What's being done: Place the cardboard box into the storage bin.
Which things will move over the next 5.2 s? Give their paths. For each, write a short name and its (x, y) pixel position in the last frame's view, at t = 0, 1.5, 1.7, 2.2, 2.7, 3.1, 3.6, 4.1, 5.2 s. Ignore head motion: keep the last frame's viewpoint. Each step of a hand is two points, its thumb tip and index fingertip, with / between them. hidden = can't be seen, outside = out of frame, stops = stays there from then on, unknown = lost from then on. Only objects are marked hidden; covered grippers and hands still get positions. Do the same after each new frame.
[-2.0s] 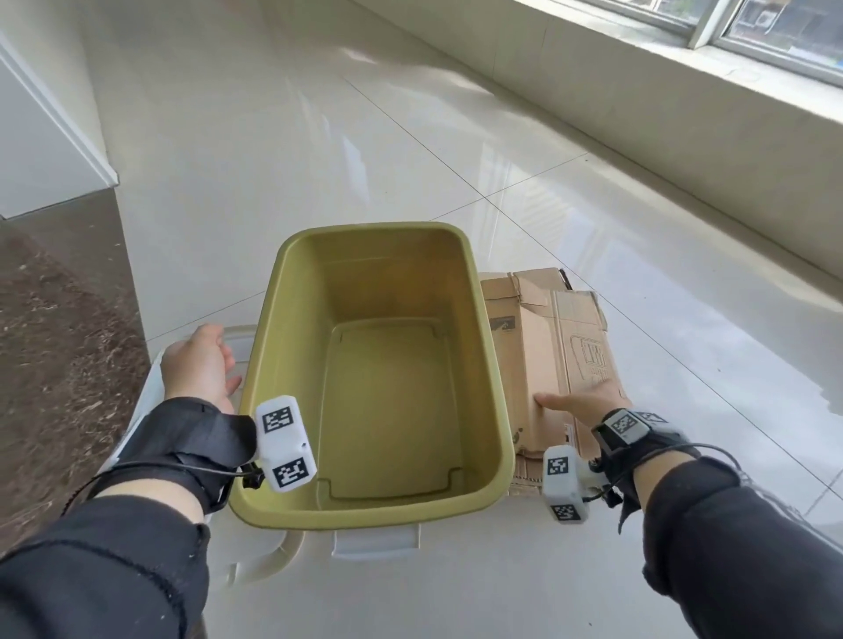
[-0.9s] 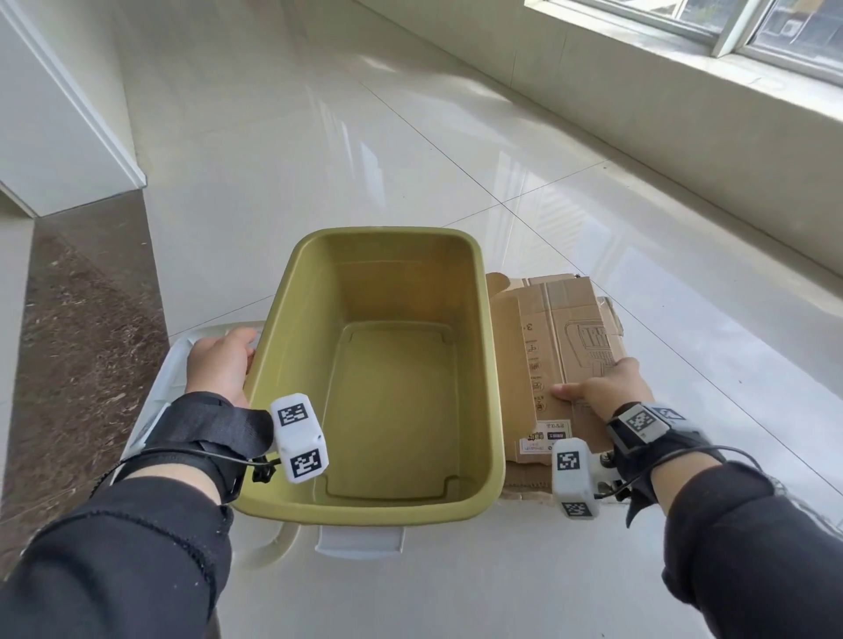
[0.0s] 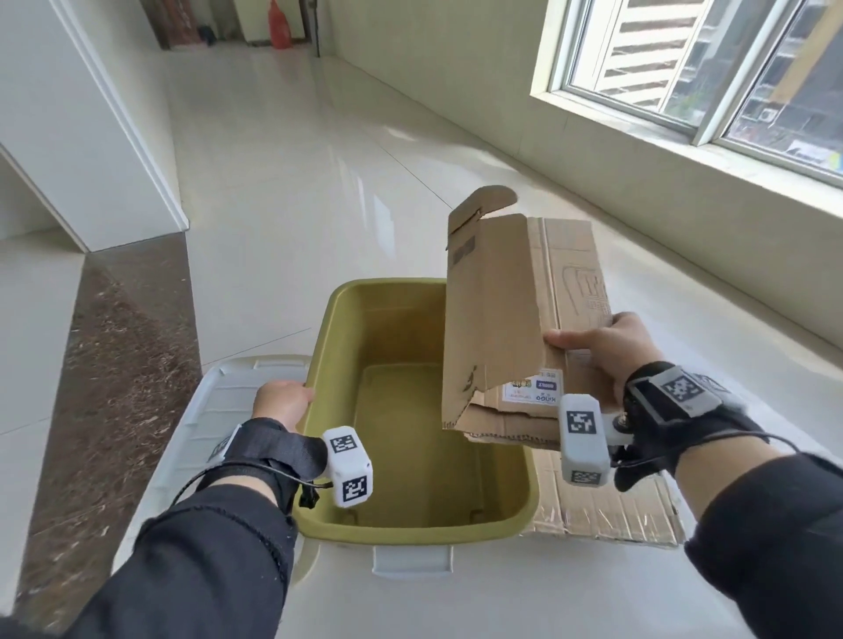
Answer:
small flattened cardboard box with white label: (524, 327) (409, 427) (414, 432) (406, 441) stops
flattened cardboard box with rack drawing: (606, 474) (606, 474) (606, 474) (606, 474) (606, 474) (606, 474) (606, 474) (591, 419) (643, 377)
right hand: (543, 337)/(569, 329) (438, 413)/(445, 413) (441, 399)/(448, 384) (465, 374)/(462, 364) (598, 360)/(591, 360) (625, 407)/(623, 409) (625, 436)/(633, 441) (618, 440)/(636, 450) (687, 370)/(706, 398)

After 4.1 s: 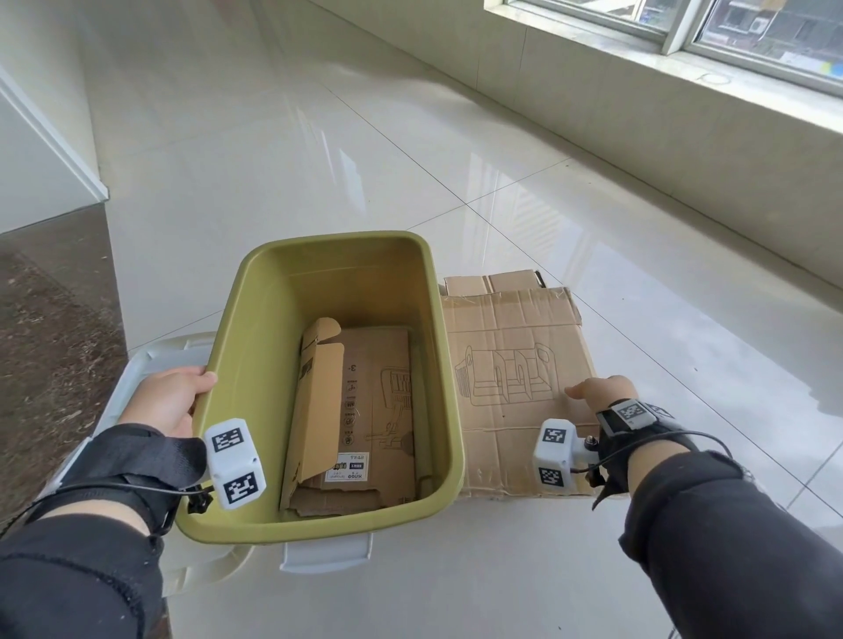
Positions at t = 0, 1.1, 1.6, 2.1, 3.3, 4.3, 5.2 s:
olive green plastic storage bin: (331, 387) (336, 385) (345, 384) (340, 388) (352, 386) (344, 386) (338, 388)
flattened cardboard box with rack drawing: (516, 382) (569, 327) (594, 252) (421, 281) (355, 392) (363, 402) (363, 402)
left hand: (214, 379)/(223, 371) (216, 373)/(225, 368) (224, 374)/(227, 370) (230, 378)/(237, 378) (232, 380)/(239, 371) (222, 379)/(231, 373) (215, 380)/(224, 375)
right hand: (568, 393)/(586, 403) (633, 315)/(654, 343) (669, 258)/(698, 292) (485, 253)/(511, 272) (404, 381)/(410, 382) (434, 263)/(426, 263) (591, 353)/(585, 359)

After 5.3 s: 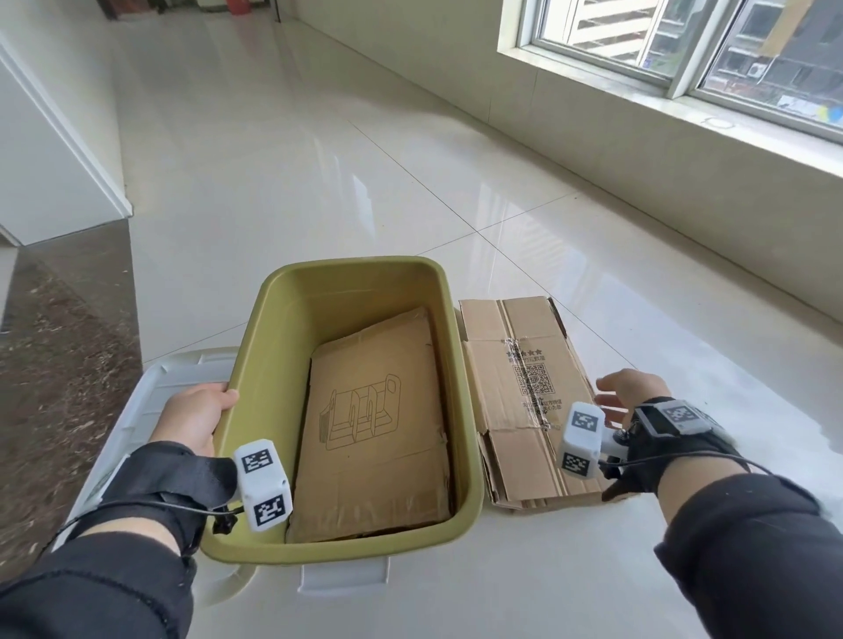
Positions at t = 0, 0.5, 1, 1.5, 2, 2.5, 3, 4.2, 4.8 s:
flattened cardboard box with QR code: (532, 393) (532, 393) (530, 391) (520, 395) (519, 393) (574, 351) (612, 254) (377, 345) (357, 390)
left hand: (231, 397)/(239, 391) (233, 395)/(242, 386) (234, 395)/(244, 384) (234, 394)/(244, 383) (233, 393)/(242, 382) (237, 393)/(244, 384) (243, 388)/(242, 384) (256, 394)/(253, 387) (261, 397)/(261, 389)
right hand: (599, 391)/(596, 398) (596, 404)/(606, 404) (565, 429)/(584, 443) (566, 438)/(578, 455) (556, 453)/(572, 453) (607, 406)/(630, 408) (639, 331)/(667, 339) (421, 376)/(482, 355) (409, 423)/(462, 394)

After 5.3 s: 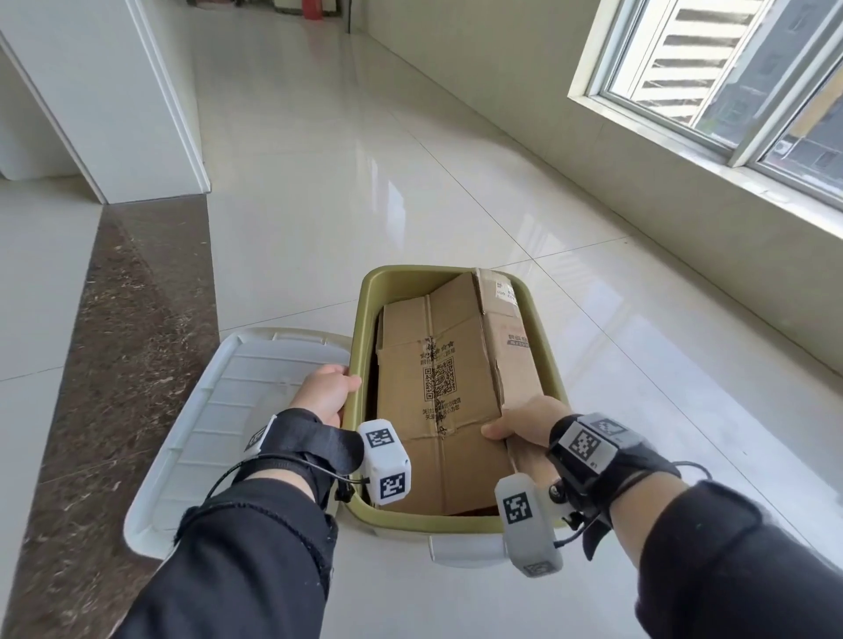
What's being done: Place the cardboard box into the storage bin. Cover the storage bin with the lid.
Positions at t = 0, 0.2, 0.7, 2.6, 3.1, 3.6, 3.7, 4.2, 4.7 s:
white plastic bin lid: (253, 437) (253, 437) (253, 437) (253, 437) (263, 421) (242, 376) (242, 372) (249, 341) (317, 323)
left hand: (354, 382)/(346, 374) (355, 381)/(347, 374) (356, 380)/(350, 374) (142, 536)/(134, 545) (148, 522)/(159, 533) (120, 421)/(136, 416) (123, 412)/(136, 407) (155, 365)/(162, 357) (285, 339)/(280, 317)
right hand: (482, 430)/(517, 423) (483, 425)/(516, 426) (492, 415)/(498, 412) (313, 359)/(317, 366) (316, 361)/(310, 368) (309, 347)/(308, 347) (310, 344)/(309, 345) (319, 320)/(325, 328) (326, 276)/(343, 320)

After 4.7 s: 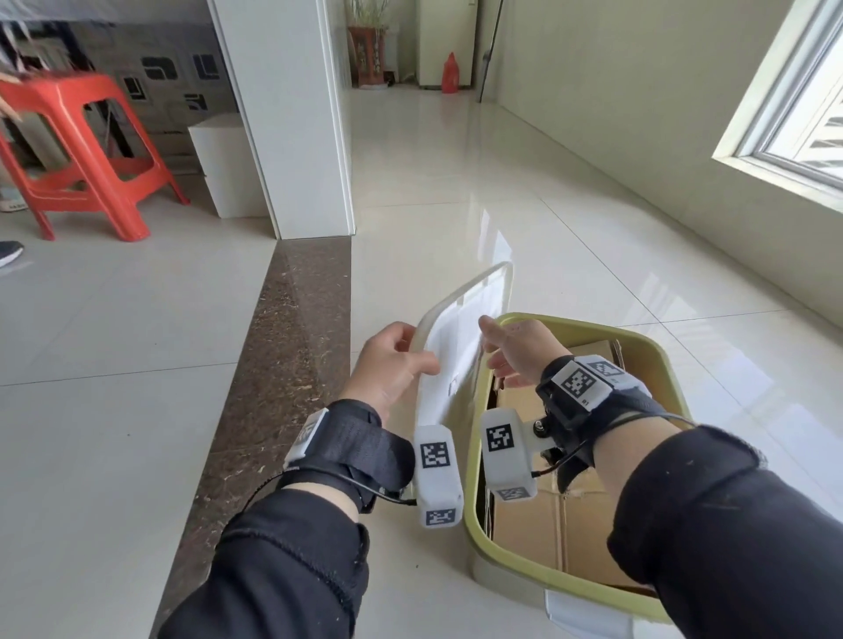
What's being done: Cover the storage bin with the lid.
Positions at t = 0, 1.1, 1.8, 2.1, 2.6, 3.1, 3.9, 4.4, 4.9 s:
olive green plastic storage bin: (582, 472) (582, 472) (582, 472) (582, 472) (582, 472) (582, 472) (565, 604) (534, 555) (527, 552)
white plastic bin lid: (454, 356) (498, 383) (525, 427) (543, 430) (570, 437) (573, 440) (570, 440) (545, 402) (537, 396)
left hand: (438, 365)/(436, 346) (530, 377)/(514, 382) (430, 417)/(426, 422) (451, 413)/(454, 406) (475, 413)/(488, 409) (483, 410)/(489, 397) (498, 404)/(473, 425) (453, 415)/(426, 427) (452, 427)/(418, 428)
right hand: (478, 315)/(483, 356) (582, 387)/(577, 391) (674, 466)/(677, 469) (688, 481)/(703, 501) (695, 478)/(740, 522) (708, 501)/(727, 517) (690, 511)/(714, 527) (626, 486)/(630, 499) (595, 477)/(601, 495)

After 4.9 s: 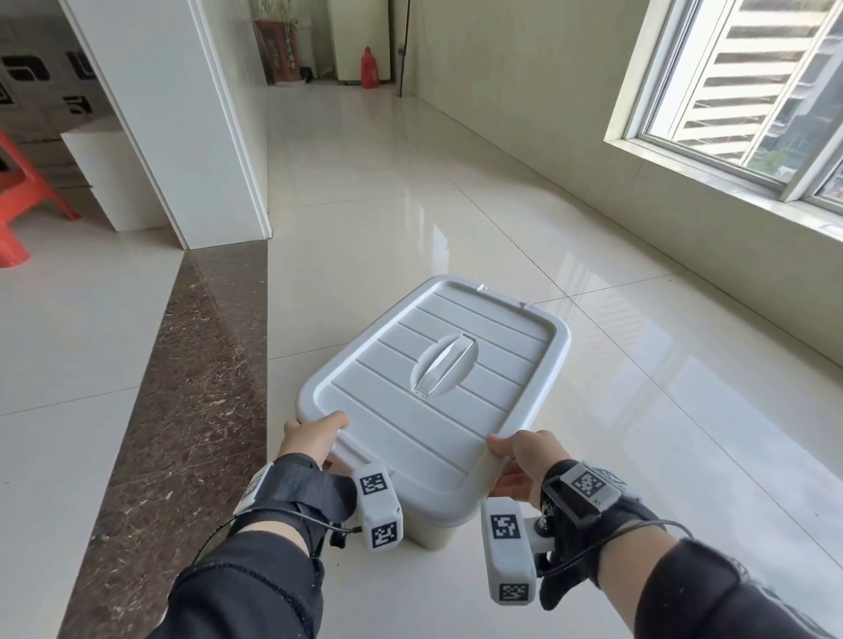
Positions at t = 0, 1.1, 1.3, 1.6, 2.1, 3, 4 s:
white plastic bin lid: (439, 379) (445, 415) (445, 426) (447, 447) stops
left hand: (350, 421)/(324, 427) (315, 414)/(302, 428) (307, 394)/(288, 397) (311, 412)/(305, 396) (314, 412)/(309, 400) (316, 398)/(311, 387) (316, 401)/(306, 388)
right hand: (483, 448)/(491, 463) (576, 398)/(593, 418) (591, 398)/(616, 419) (582, 420)/(600, 434) (579, 423)/(595, 428) (588, 421)/(591, 428) (587, 422)/(593, 431)

